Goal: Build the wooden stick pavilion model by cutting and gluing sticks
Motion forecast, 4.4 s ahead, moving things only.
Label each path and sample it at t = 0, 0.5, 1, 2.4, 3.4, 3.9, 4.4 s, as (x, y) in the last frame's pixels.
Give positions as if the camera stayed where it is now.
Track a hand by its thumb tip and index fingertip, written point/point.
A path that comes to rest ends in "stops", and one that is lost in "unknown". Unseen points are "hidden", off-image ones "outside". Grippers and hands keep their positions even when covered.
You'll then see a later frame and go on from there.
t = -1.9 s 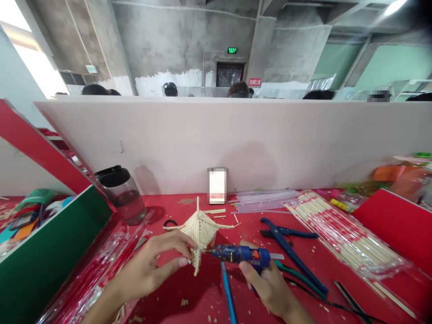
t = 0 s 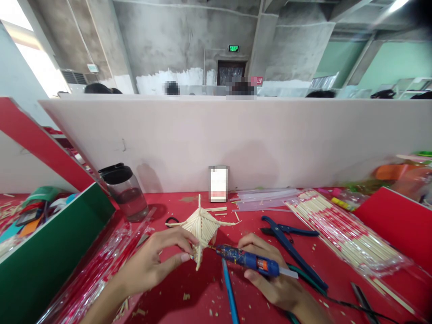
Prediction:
blue hot glue gun: (250, 261) (247, 262) (248, 260) (247, 258) (247, 260) (245, 255) (260, 259)
right hand: (243, 270)/(243, 271) (238, 267)/(252, 275) (238, 266)/(252, 273) (241, 264)/(249, 270) (239, 265)/(249, 273) (239, 259)/(246, 263) (266, 262)/(263, 270)

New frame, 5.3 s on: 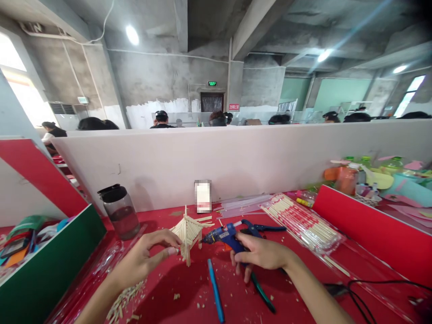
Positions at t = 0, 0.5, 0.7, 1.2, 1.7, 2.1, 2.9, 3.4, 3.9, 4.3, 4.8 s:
blue hot glue gun: (225, 235) (244, 237) (243, 222) (235, 229) (232, 231) (235, 230) stops
left hand: (176, 247)/(178, 253) (176, 248)/(178, 253) (176, 248)/(179, 253) (177, 248)/(179, 253) (179, 249)/(181, 253) (190, 255)/(189, 260) (183, 255)/(188, 268) (172, 235)/(168, 248) (184, 238)/(173, 248) stops
right hand: (233, 261)/(230, 251) (259, 249)/(245, 241) (248, 237)/(247, 231) (242, 239)/(242, 229) (234, 237)/(233, 230) (192, 262)/(191, 261) (195, 262)/(192, 266) (197, 254)/(196, 259) (195, 250)/(194, 255) stops

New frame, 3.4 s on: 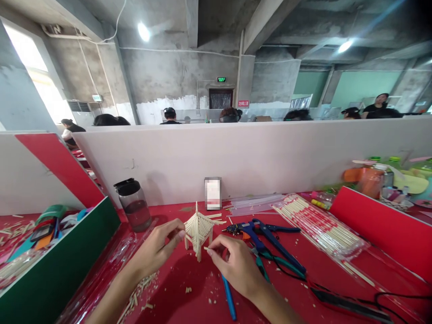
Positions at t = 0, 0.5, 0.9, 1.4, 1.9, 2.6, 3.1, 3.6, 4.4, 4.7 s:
left hand: (185, 230)/(181, 242) (196, 233)/(185, 242) stops
right hand: (210, 249)/(209, 255) (207, 245)/(206, 251) (206, 244)/(205, 249) stops

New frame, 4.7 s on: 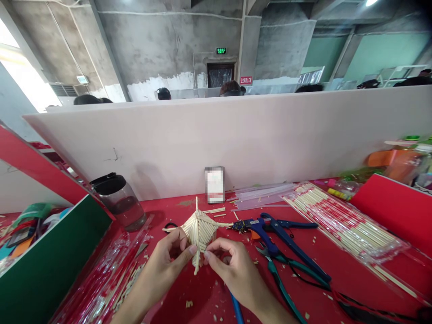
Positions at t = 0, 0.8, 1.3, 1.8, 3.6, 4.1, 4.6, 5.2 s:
left hand: (196, 244)/(181, 256) (189, 248)/(176, 258) (198, 254)/(196, 267) (198, 255)/(197, 267) unknown
right hand: (204, 252)/(203, 258) (206, 249)/(204, 260) (202, 250)/(204, 260) (201, 249)/(203, 261) (235, 287)/(229, 294) (218, 314)/(213, 306) (211, 322)/(208, 314) outside/(210, 322)

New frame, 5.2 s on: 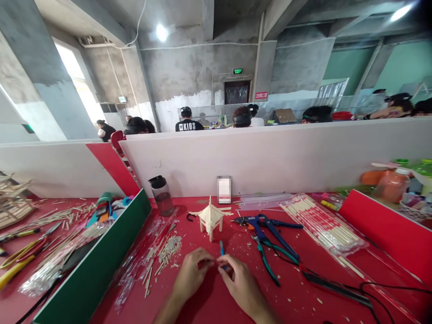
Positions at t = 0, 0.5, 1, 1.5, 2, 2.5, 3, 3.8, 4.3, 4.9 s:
thin wooden stick: hidden hidden hidden hidden (154, 278) (167, 253) (204, 263) (215, 237) (216, 232) (215, 230)
left hand: (211, 261)/(217, 263) (158, 256)/(163, 252) (147, 272)/(152, 268) (143, 266)/(149, 259) (149, 265)/(151, 259) (171, 254)/(171, 239) (201, 249)/(199, 252) (210, 230)/(209, 236) (207, 223)/(203, 235) (211, 223)/(209, 235)
right hand: (222, 267)/(217, 264) (226, 262)/(222, 263) (227, 263)/(221, 266) (226, 264)/(221, 268) (226, 263)/(221, 267) (226, 263)/(221, 267) (208, 275)/(206, 261) (217, 242)/(217, 247) (217, 233)/(216, 237) (215, 230)/(214, 235)

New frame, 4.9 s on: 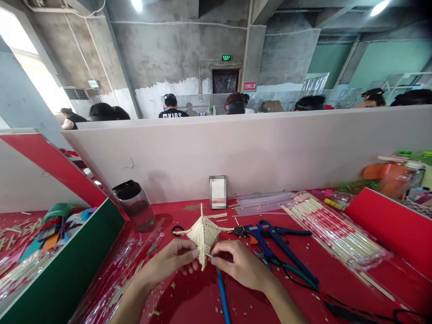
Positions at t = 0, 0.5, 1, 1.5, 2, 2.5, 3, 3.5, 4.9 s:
thin wooden stick: (209, 257) (209, 256) (207, 255) (206, 255) (207, 255) (206, 254) (206, 255) (206, 255) (217, 267)
left hand: (203, 251)/(202, 266) (201, 250)/(201, 266) (201, 251)/(199, 265) (201, 251)/(198, 264) (200, 251)/(199, 265) (200, 250)/(198, 263) (202, 251)/(199, 265) (201, 250)/(199, 264) (197, 268)/(199, 280)
right hand: (210, 259)/(209, 266) (210, 258)/(209, 266) (210, 256)/(209, 264) (206, 256)/(209, 263) (208, 259)/(209, 267) (207, 258)/(209, 266) (207, 257)/(209, 265) (206, 257)/(208, 265) (213, 274)/(216, 284)

